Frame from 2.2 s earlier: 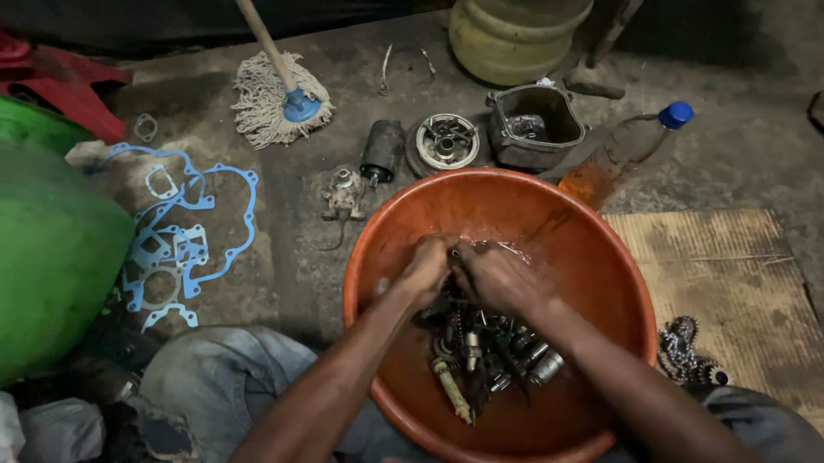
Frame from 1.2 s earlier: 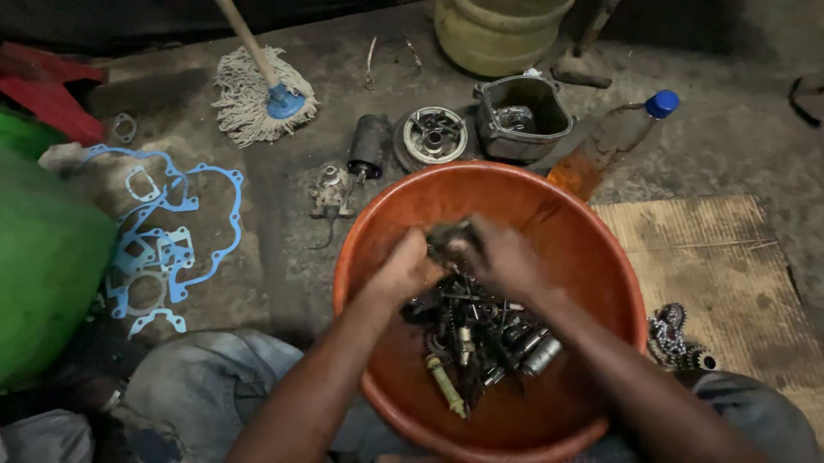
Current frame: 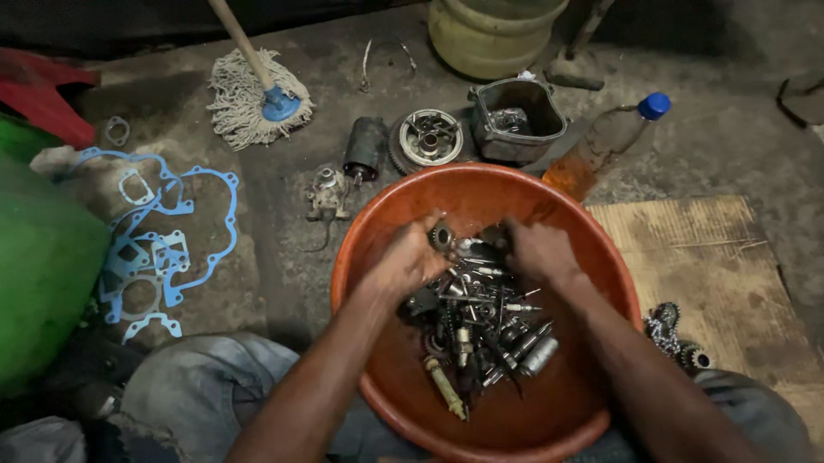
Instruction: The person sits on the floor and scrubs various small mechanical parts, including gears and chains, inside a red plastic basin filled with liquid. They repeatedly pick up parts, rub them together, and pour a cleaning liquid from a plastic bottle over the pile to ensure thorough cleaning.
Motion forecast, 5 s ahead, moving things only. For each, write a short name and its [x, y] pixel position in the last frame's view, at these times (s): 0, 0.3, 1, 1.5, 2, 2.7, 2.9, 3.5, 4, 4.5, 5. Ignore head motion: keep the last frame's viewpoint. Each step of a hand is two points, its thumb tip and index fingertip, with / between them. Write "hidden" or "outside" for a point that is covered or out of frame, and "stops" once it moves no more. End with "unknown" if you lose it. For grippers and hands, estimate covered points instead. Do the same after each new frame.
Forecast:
small dark metal gear: [440, 237] [426, 233] [412, 231] [412, 233] [414, 232] [415, 233] [415, 233] [423, 229] [434, 230] [441, 237] [449, 241]
stubby brush with silver ferrule: [497, 237] [499, 231] [502, 229] [502, 229] [502, 229] [502, 229] [502, 229] [496, 229] [490, 236] [473, 231] [469, 240]
left hand: [433, 213]/[450, 214] [422, 202]/[430, 213] [411, 213]/[415, 219] [411, 214]/[415, 216] [414, 214]/[422, 217] [424, 209]/[423, 218] [422, 214]/[425, 215] [421, 212]/[431, 213] [431, 218]/[443, 213] [446, 222]/[456, 221] [450, 230]/[456, 239]
right hand: [509, 257]/[507, 220] [512, 245]/[519, 213] [498, 289]/[477, 267] [506, 273]/[495, 263] [486, 276]/[477, 259] [523, 292]/[505, 286] [494, 285]/[484, 258] [499, 255]/[497, 227] [491, 260]/[484, 248] [474, 245]/[468, 223] [487, 257]/[467, 233]

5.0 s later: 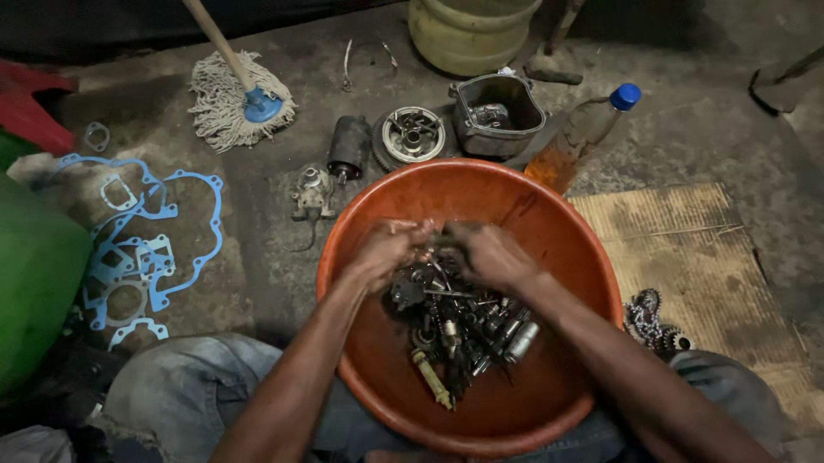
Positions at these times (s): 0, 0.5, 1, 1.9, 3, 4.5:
stubby brush with silver ferrule: [448, 237] [451, 236] [450, 240] [479, 238] [435, 241] [450, 229]
camshaft with dark sprocket: [406, 296] [406, 296] [406, 296] hidden [416, 268] [413, 248]
left hand: [429, 229]/[436, 236] [436, 238]/[441, 219] [426, 236]/[436, 230] [399, 323]/[415, 269] [398, 208]/[405, 203] [420, 212]/[431, 214]
right hand: [466, 254]/[447, 230] [451, 255]/[441, 248] [475, 246]/[458, 228] [479, 248]/[479, 230] [459, 253]/[436, 232] [461, 239]/[440, 219]

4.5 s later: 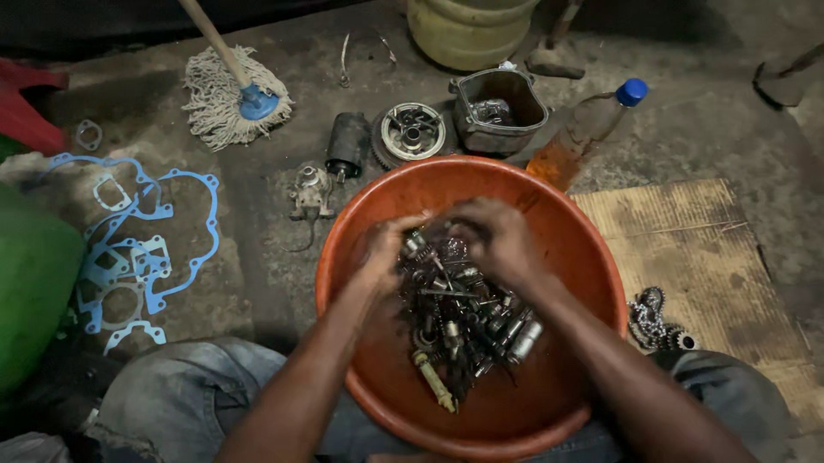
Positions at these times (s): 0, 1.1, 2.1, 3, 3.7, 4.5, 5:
stubby brush with silver ferrule: [456, 230] [445, 237] [447, 236] [481, 229] [433, 243] [444, 244] [460, 238]
camshaft with dark sprocket: [417, 248] [424, 257] [425, 258] [417, 257] [419, 268] [420, 267] [423, 256]
left hand: [424, 212]/[435, 214] [429, 205]/[430, 225] [429, 207]/[432, 234] [422, 205]/[422, 226] [411, 208]/[423, 229] [416, 204]/[423, 230] [411, 200]/[419, 226]
right hand: [466, 240]/[445, 220] [455, 257]/[439, 233] [459, 259]/[433, 236] [487, 237]/[483, 228] [452, 269]/[420, 249] [449, 242]/[429, 232] [463, 233]/[441, 229]

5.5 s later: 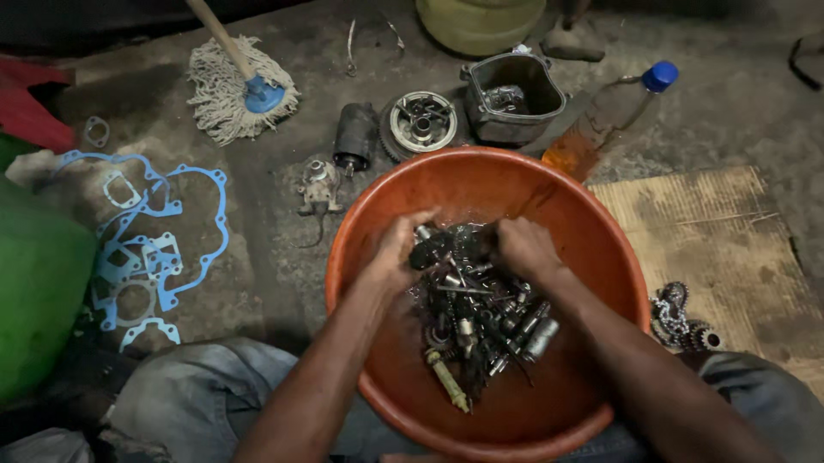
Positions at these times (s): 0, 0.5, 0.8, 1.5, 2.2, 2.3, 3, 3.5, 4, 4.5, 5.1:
stubby brush with silver ferrule: [489, 239] [469, 231] [456, 238] [465, 231] [476, 221] [497, 221] [452, 234] [443, 233] [492, 226] [445, 238] [439, 246]
left hand: [434, 208]/[438, 219] [440, 204]/[452, 229] [430, 195]/[452, 231] [427, 200]/[450, 223] [419, 188]/[451, 215] [421, 192]/[448, 211] [416, 186]/[443, 213] [403, 188]/[436, 217] [414, 188]/[437, 210] [407, 188]/[434, 212] [403, 187]/[434, 215]
right hand: [492, 247]/[489, 243] [472, 233]/[446, 223] [464, 243]/[441, 232] [469, 232]/[442, 230] [480, 233]/[460, 215] [508, 230]/[492, 206] [456, 245]/[437, 230] [459, 255]/[437, 234] [500, 238]/[488, 224] [466, 247]/[441, 225] [461, 258]/[437, 245]

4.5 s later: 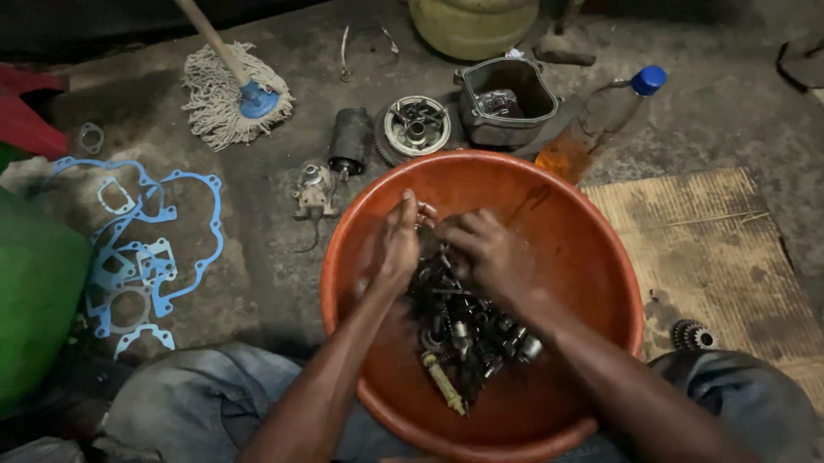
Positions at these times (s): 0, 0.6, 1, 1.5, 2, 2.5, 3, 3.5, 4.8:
stubby brush with silver ferrule: [443, 240] [436, 249] [492, 238] [458, 238] [469, 236] [449, 240] [461, 236] [489, 235] [446, 235]
left hand: [404, 190]/[431, 214] [400, 189]/[432, 217] [403, 187]/[437, 222] [400, 193]/[433, 213] [398, 195]/[428, 219] [403, 194]/[430, 225] [398, 197]/[428, 224] [390, 195]/[426, 220] [429, 209]/[429, 216]
right hand: [463, 249]/[439, 228] [459, 261]/[434, 248] [501, 245]/[496, 238] [466, 245]/[448, 223] [476, 231]/[455, 224] [467, 248]/[446, 225] [477, 245]/[452, 226] [496, 241]/[489, 235] [460, 253]/[436, 233]

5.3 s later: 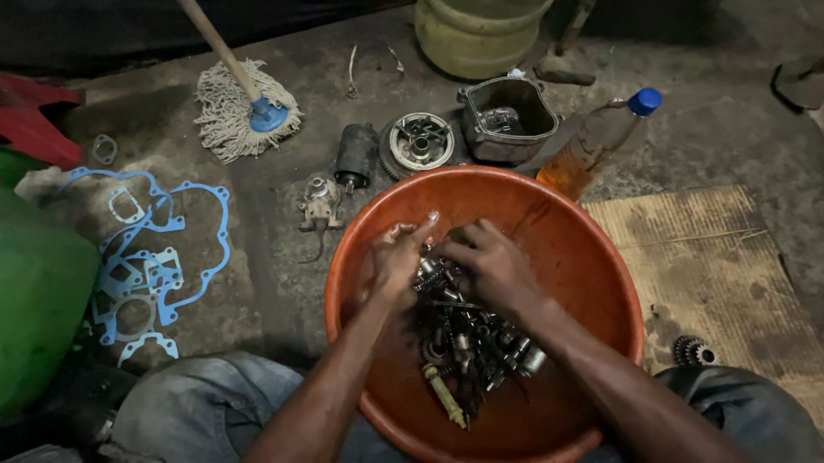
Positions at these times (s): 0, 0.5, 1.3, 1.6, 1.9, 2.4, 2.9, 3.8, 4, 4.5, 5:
stubby brush with silver ferrule: [452, 244] [460, 255] [458, 255] [471, 255] [464, 250] [488, 260] [468, 235] [491, 238] [482, 253] [453, 243] [453, 261]
camshaft with dark sprocket: [429, 271] [432, 269] [430, 267] [433, 270] [436, 268] [428, 265] [436, 267] [443, 253] [442, 250] [439, 260] [438, 265]
left hand: [431, 218]/[427, 230] [429, 217]/[424, 236] [426, 213]/[427, 230] [429, 214]/[431, 235] [441, 220]/[436, 247] [421, 205]/[428, 231] [438, 236]/[451, 238] [433, 232]/[451, 235] [426, 233]/[441, 231] [423, 235]/[442, 231] [409, 213]/[451, 245]
right hand: [462, 275]/[438, 251] [463, 260]/[450, 244] [476, 258]/[449, 246] [480, 253]/[450, 245] [472, 271]/[452, 246] [493, 274]/[489, 265] [455, 253]/[447, 224] [492, 254]/[483, 241] [493, 271]/[492, 263] [443, 250]/[444, 237] [448, 257]/[445, 243]

